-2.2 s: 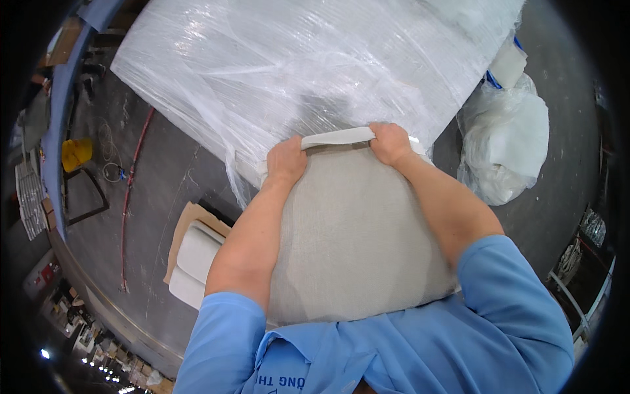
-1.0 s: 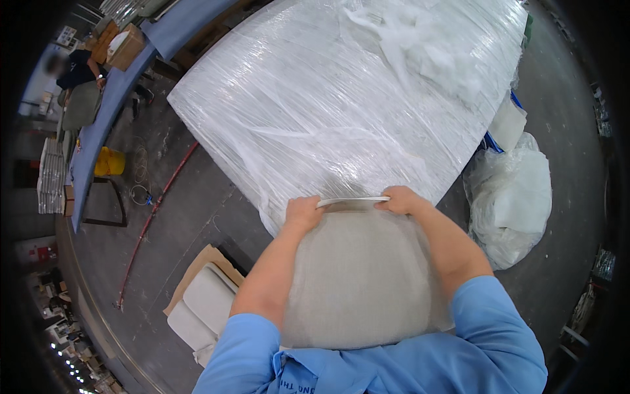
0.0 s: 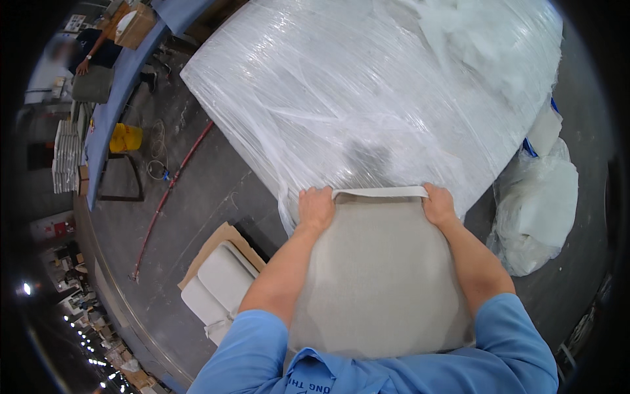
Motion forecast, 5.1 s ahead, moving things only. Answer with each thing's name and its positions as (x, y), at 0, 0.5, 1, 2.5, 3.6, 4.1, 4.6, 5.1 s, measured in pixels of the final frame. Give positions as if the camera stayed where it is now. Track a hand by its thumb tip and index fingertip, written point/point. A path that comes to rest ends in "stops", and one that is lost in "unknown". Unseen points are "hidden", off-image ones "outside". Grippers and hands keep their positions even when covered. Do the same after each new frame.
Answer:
light grey fabric cushion: (382, 274) (383, 272) (387, 257) (383, 264) (396, 250) (402, 239) (397, 218) (396, 212)
left hand: (333, 198)/(328, 199) (340, 197)/(332, 201) (292, 261)/(297, 248) (346, 301)/(349, 238) (391, 263)/(366, 191) (411, 172)/(363, 109) (381, 66)/(358, 54) (383, 58)/(392, 76)
right hand: (422, 197)/(423, 195) (422, 196)/(423, 193) (446, 217)/(455, 203) (419, 294)/(400, 233) (399, 278)/(419, 207) (415, 222)/(426, 149) (398, 74)/(400, 49) (385, 24)/(400, 54)

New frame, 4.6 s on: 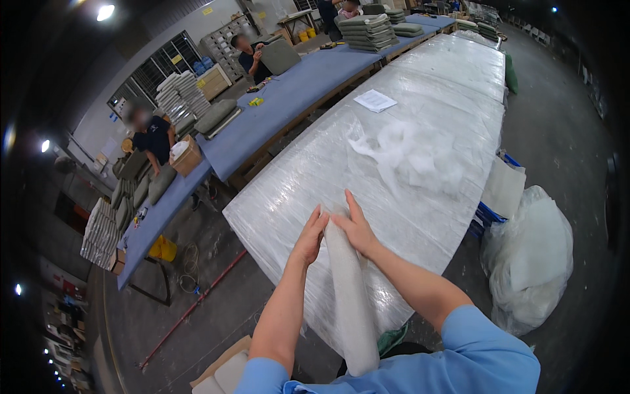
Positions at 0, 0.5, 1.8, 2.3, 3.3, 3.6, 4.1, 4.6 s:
light grey fabric cushion: (350, 291) (349, 287) (349, 281) (351, 282) (360, 284) (363, 286) (360, 268) (333, 294)
left hand: (322, 215)/(320, 208) (324, 210)/(334, 217) (310, 180)/(315, 182) (314, 177)/(322, 188) (341, 191)/(350, 208) (340, 192)/(351, 205) (326, 198)/(335, 204) (293, 293)/(274, 287)
right hand: (329, 216)/(336, 201) (325, 191)/(337, 204) (341, 198)/(331, 224) (342, 201)/(337, 221) (340, 181)/(353, 192) (338, 186)/(349, 195) (383, 220)/(390, 232) (405, 293)/(401, 303)

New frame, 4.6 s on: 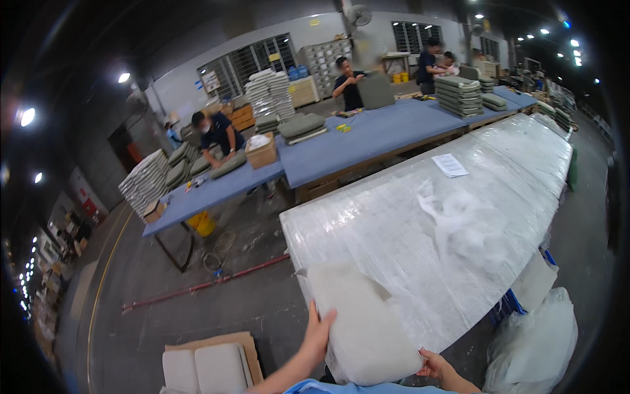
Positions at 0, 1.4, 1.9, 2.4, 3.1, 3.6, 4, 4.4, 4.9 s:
light grey fabric cushion: (362, 325) (385, 327) (386, 327) (384, 330) (382, 327) (385, 315) (385, 320) (381, 321) (377, 320)
left hand: (334, 309)/(317, 299) (319, 324)/(319, 322) (316, 317)/(328, 314) (308, 324)/(319, 317) (304, 318)/(318, 313) (305, 307)/(320, 304) (309, 313)/(322, 310) (302, 305)/(322, 307) (306, 302)/(324, 304)
right hand: (420, 349)/(412, 357) (455, 295)/(443, 305) (460, 289)/(446, 298) (457, 296)/(443, 304) (456, 292)/(441, 301) (457, 276)/(441, 286) (465, 280)/(445, 290) (463, 271)/(445, 283) (329, 322)/(334, 302)

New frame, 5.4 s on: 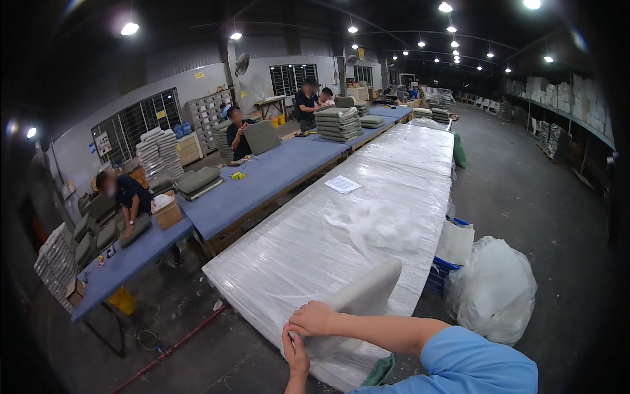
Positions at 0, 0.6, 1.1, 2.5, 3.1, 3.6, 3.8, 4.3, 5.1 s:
light grey fabric cushion: (352, 307) (352, 303) (348, 302) (341, 338) (343, 337) (346, 332) (334, 328) (307, 296) (329, 309)
left hand: (296, 333)/(291, 322) (288, 328)/(290, 324) (280, 322)/(291, 323) (301, 318)/(289, 316) (283, 295)/(289, 295) (289, 306)/(285, 302) (286, 300)/(279, 298) (290, 306)/(291, 292) (322, 349)/(318, 330)
right hand: (288, 330)/(296, 325) (295, 330)/(298, 324) (290, 326)/(296, 320) (320, 323)/(322, 304) (295, 313)/(294, 298) (291, 289)/(285, 294) (286, 276)/(277, 288) (329, 268)/(310, 265) (350, 333)/(343, 318)

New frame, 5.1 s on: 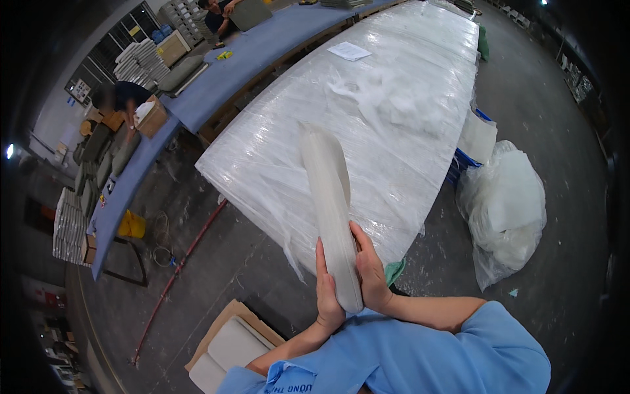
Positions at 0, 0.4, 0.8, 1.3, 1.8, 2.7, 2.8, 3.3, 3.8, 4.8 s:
light grey fabric cushion: (333, 212) (333, 204) (330, 204) (383, 226) (367, 261) (373, 265) (374, 261) (378, 242) (373, 265) (383, 254)
left hand: (324, 270)/(319, 238) (356, 300)/(322, 259) (348, 287)/(309, 254) (359, 288)/(340, 250) (343, 311)/(314, 305) (322, 304)/(309, 307) (322, 301)/(311, 304) (320, 293)/(313, 294) (334, 316)/(318, 312) (326, 296)/(316, 298)
right hand: (360, 250)/(351, 224) (336, 288)/(324, 261) (306, 266)/(320, 244) (347, 260)/(354, 242) (337, 282)/(322, 283) (319, 302)/(307, 301) (318, 299)/(307, 298) (316, 290)/(307, 290) (313, 293)/(309, 294) (320, 293)/(312, 290)

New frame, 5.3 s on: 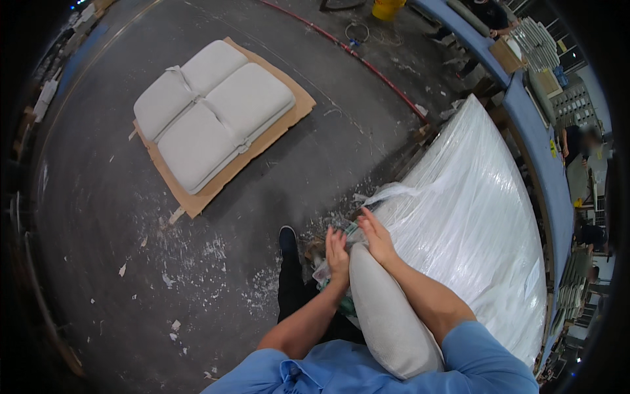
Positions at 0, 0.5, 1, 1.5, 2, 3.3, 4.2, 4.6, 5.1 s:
light grey fabric cushion: (390, 315) (455, 303) (500, 288) (513, 292) (512, 297) (493, 304) (480, 293) (480, 296) (472, 284)
left hand: (335, 234)/(334, 223) (457, 228)/(470, 220) (506, 288)/(506, 229) (479, 325)/(509, 275) (438, 351)/(479, 318) (486, 310)/(485, 276) (502, 275)/(493, 250) (498, 270)/(493, 244) (525, 226)/(509, 220)
right hand: (364, 221)/(363, 209) (503, 255)/(489, 216) (506, 309)/(526, 264) (507, 329)/(513, 292) (490, 353)/(500, 316) (492, 338)/(490, 304) (510, 298)/(499, 268) (511, 289)/(510, 268) (532, 262)/(513, 237)

